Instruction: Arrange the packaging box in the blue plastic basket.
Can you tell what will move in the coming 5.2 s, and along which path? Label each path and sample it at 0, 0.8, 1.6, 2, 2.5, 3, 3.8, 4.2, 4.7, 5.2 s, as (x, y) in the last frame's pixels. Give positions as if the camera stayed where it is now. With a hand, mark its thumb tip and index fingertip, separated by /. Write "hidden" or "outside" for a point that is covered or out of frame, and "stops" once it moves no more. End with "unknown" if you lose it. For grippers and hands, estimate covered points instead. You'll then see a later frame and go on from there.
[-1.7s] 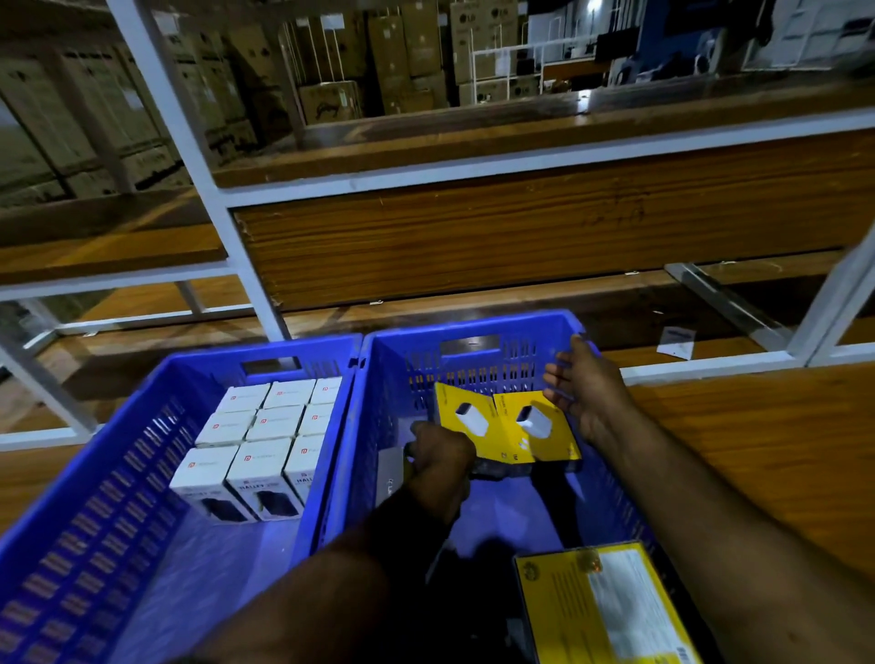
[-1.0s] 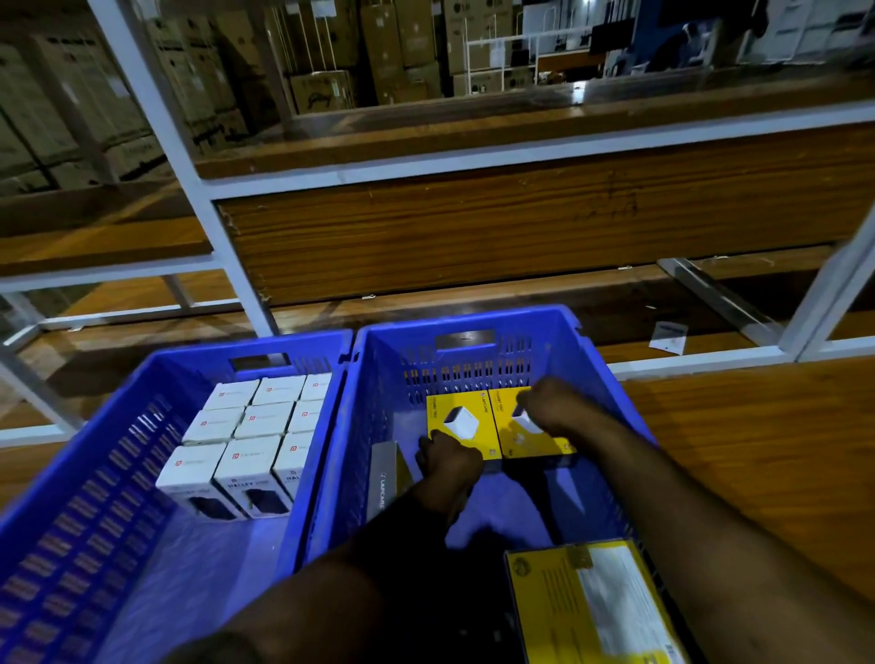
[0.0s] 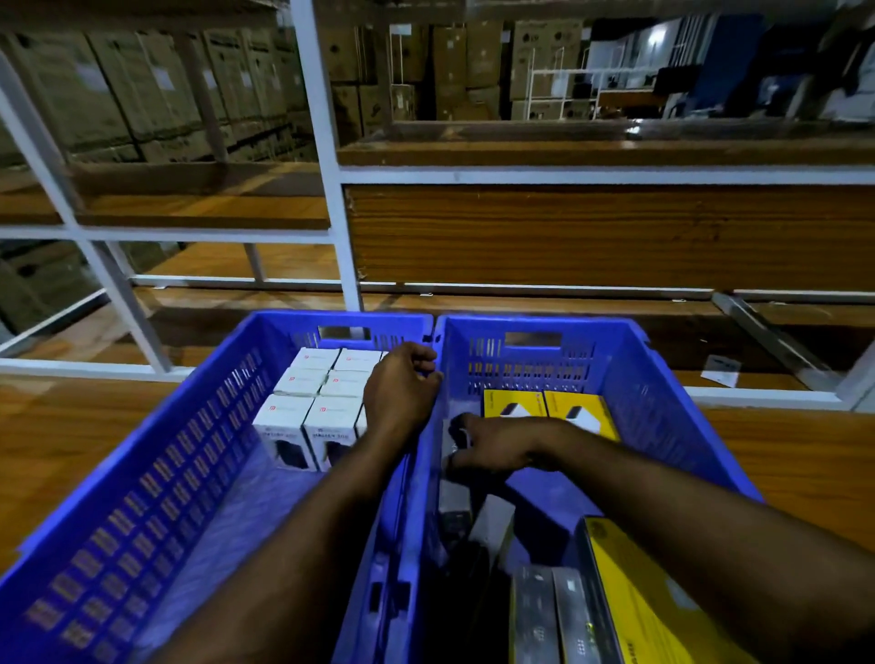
yellow charger box: (457, 482) (479, 455) (570, 394) (552, 398) (557, 374) (553, 382) (536, 385) (585, 395) (611, 415) (603, 407)
left hand: (435, 373)/(432, 358) (465, 379)/(456, 361) (527, 400)/(543, 405) (529, 387)/(535, 393) (532, 387)/(543, 383) (541, 345)/(557, 370) (501, 338)/(540, 380) (559, 417)/(562, 413) (582, 444)/(582, 428) (585, 437)/(562, 414)
right hand: (444, 463)/(456, 438) (483, 430)/(514, 397) (580, 393)/(574, 397) (589, 404)/(579, 378) (568, 388)/(562, 390) (545, 389)/(560, 376) (528, 441)/(520, 409) (606, 408)/(599, 409) (671, 361)/(671, 348) (659, 367)/(654, 357)

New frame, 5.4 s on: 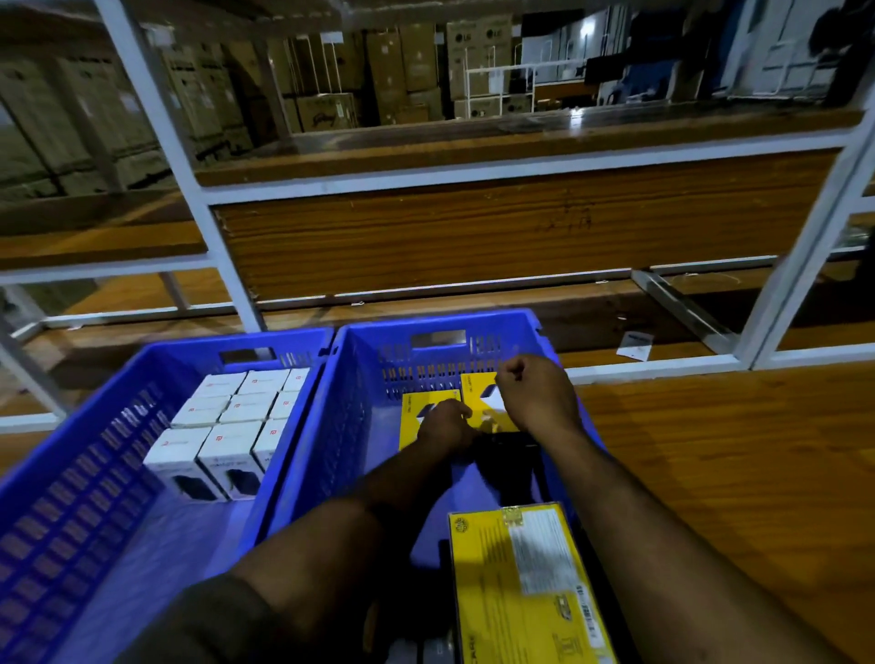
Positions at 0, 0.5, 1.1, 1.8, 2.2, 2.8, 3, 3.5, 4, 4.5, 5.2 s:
yellow charger box: (526, 589) (536, 605) (486, 399) (378, 386) (400, 384) (415, 386) (417, 423) (414, 402) (424, 411) (426, 409) (418, 418)
left hand: (482, 432)/(467, 416) (418, 436)/(407, 418) (393, 398)/(406, 417) (389, 369)/(418, 385) (380, 373)/(405, 377) (384, 387)/(391, 390) (381, 380)/(397, 390) (415, 420)/(418, 421) (406, 426)/(408, 434) (419, 431)/(411, 427) (382, 389)/(383, 377)
right hand: (500, 375)/(499, 392) (437, 543)/(478, 524) (518, 368)/(513, 384) (377, 427)/(386, 387) (412, 394)/(430, 378) (463, 358)/(486, 360) (454, 374)/(466, 369) (474, 393)/(465, 399) (497, 388)/(486, 403) (489, 389)/(478, 402) (351, 509)/(372, 508)

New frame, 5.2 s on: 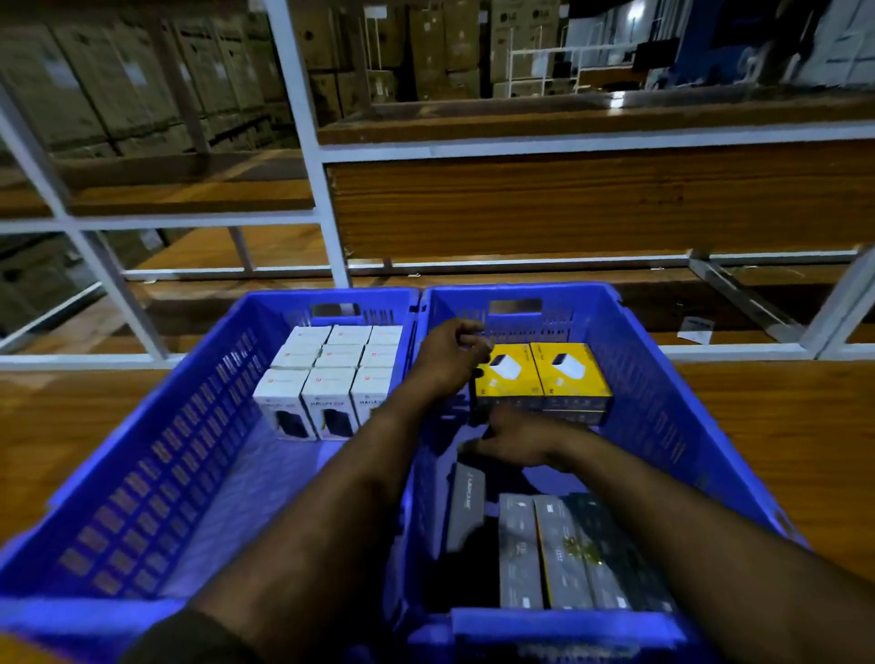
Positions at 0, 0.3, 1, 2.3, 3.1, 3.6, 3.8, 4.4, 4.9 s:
yellow charger box: (465, 518) (481, 509) (527, 356) (522, 321) (585, 348) (590, 347) (579, 354) stops
yellow charger box: (520, 552) (520, 552) (520, 552) (520, 552) (520, 552) (520, 552) (520, 552) (504, 570) (490, 460)
left hand: (482, 342)/(480, 332) (477, 341)/(480, 334) (506, 342)/(506, 354) (504, 342)/(511, 342) (556, 386)/(553, 385) (561, 384)/(548, 380) (534, 357)/(523, 350) (501, 364)/(491, 361) (496, 352)/(488, 352)
right hand: (457, 444)/(473, 445) (455, 468)/(480, 468) (558, 337)/(560, 328) (550, 334)/(548, 320) (659, 314)/(654, 311) (637, 313)/(624, 317) (568, 338)/(563, 355) (462, 526)/(490, 517) (490, 403)/(513, 419)

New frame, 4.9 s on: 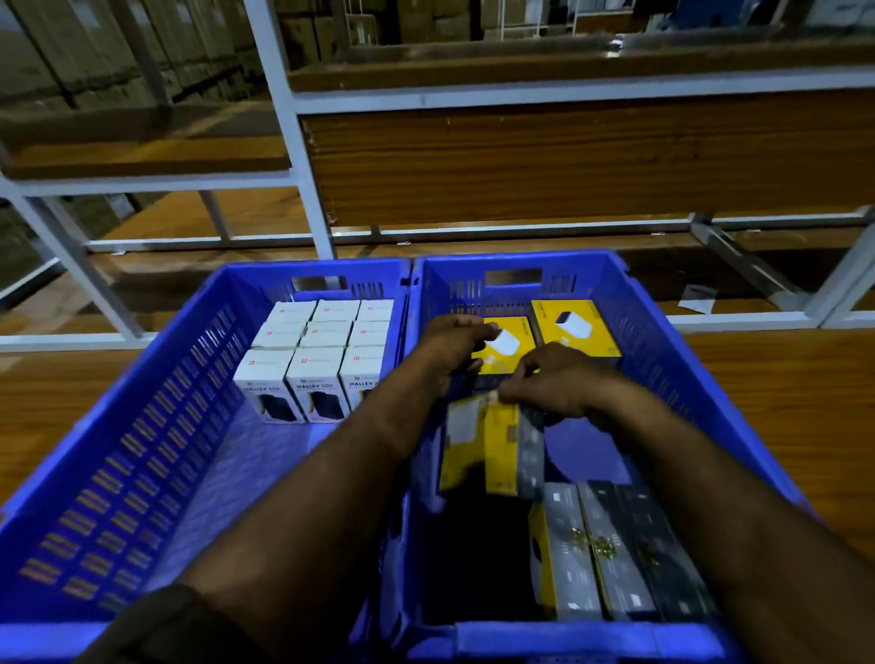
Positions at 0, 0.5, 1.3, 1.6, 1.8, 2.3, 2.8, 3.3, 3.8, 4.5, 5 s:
yellow charger box: (492, 446) (541, 314) (540, 298) (539, 306) (546, 311) (528, 292) (495, 339) (507, 331) stops
yellow charger box: (565, 552) (565, 552) (565, 552) (565, 552) (565, 552) (565, 552) (565, 552) (565, 552) (565, 552) (553, 561) (513, 411)
left hand: (496, 329)/(487, 328) (494, 322)/(485, 321) (502, 304)/(512, 297) (506, 313)/(514, 296) (522, 329)/(528, 327) (507, 326)/(514, 319) (478, 350)/(472, 350) (494, 360)/(476, 342) (489, 351)/(472, 332) (485, 325)/(487, 313) (492, 334)/(480, 312)
right hand: (491, 386)/(516, 403) (585, 299)/(586, 308) (596, 298)/(597, 257) (582, 295)/(599, 277) (588, 288)/(610, 266) (561, 304)/(559, 304) (606, 289)/(601, 293) (607, 289)/(599, 292) (541, 368)/(555, 387) (487, 548)/(503, 521) (536, 381)/(550, 361)

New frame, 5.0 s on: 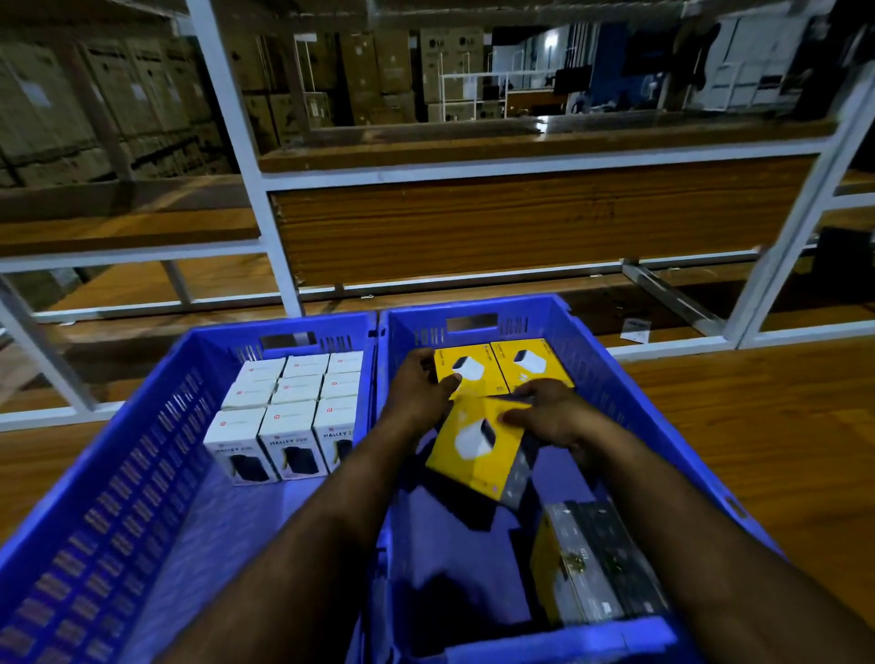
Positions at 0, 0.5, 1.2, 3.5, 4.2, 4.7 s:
yellow charger box: (483, 446) (490, 387) (470, 378) (574, 454) (557, 443) (557, 443)
yellow charger box: (571, 565) (571, 565) (571, 565) (571, 565) (577, 576) (513, 525)
left hand: (457, 376)/(444, 357) (467, 372)/(470, 379) (478, 349)/(493, 362) (548, 492)/(534, 464) (444, 379)/(436, 358) (462, 370)/(458, 362)
right hand: (500, 415)/(511, 396) (513, 383)/(512, 381) (482, 365)/(472, 367) (607, 342)/(603, 345) (521, 520)/(587, 524) (511, 471)/(519, 440)

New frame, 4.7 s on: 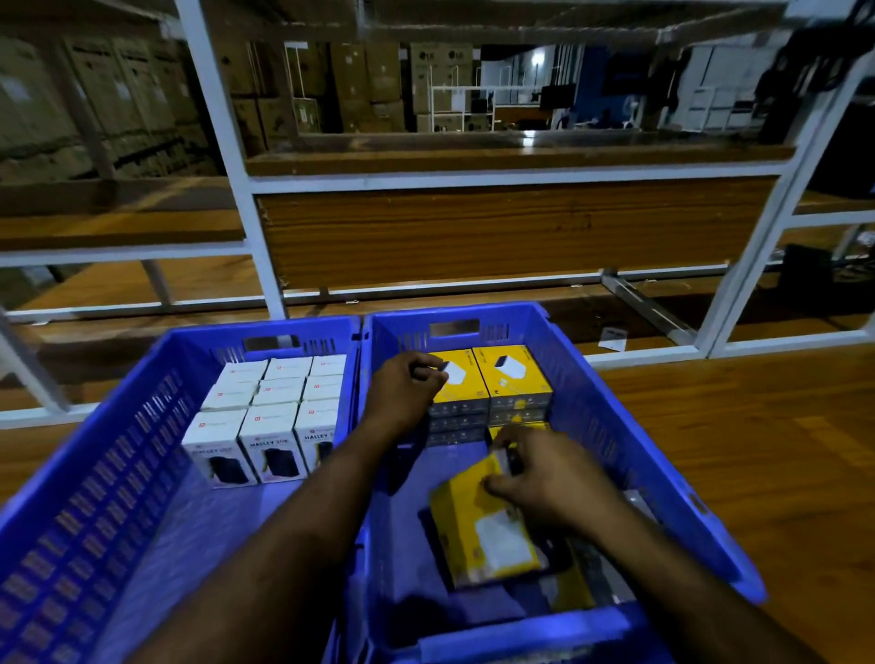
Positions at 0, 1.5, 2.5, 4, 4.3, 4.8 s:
yellow charger box: (489, 523) (487, 368) (463, 461) (463, 459) (466, 474) (467, 473)
yellow charger box: (585, 575) (585, 575) (585, 575) (585, 575) (585, 575) (550, 579)
left hand: (442, 372)/(439, 365) (462, 383)/(470, 370) (482, 470)/(455, 432) (454, 426)/(447, 418) (467, 428)/(452, 419) (479, 440)/(462, 425)
right hand: (487, 469)/(496, 440) (526, 347)/(518, 343) (495, 490)/(504, 483) (455, 518)/(455, 513) (522, 448)/(540, 455) (491, 568)/(521, 542)

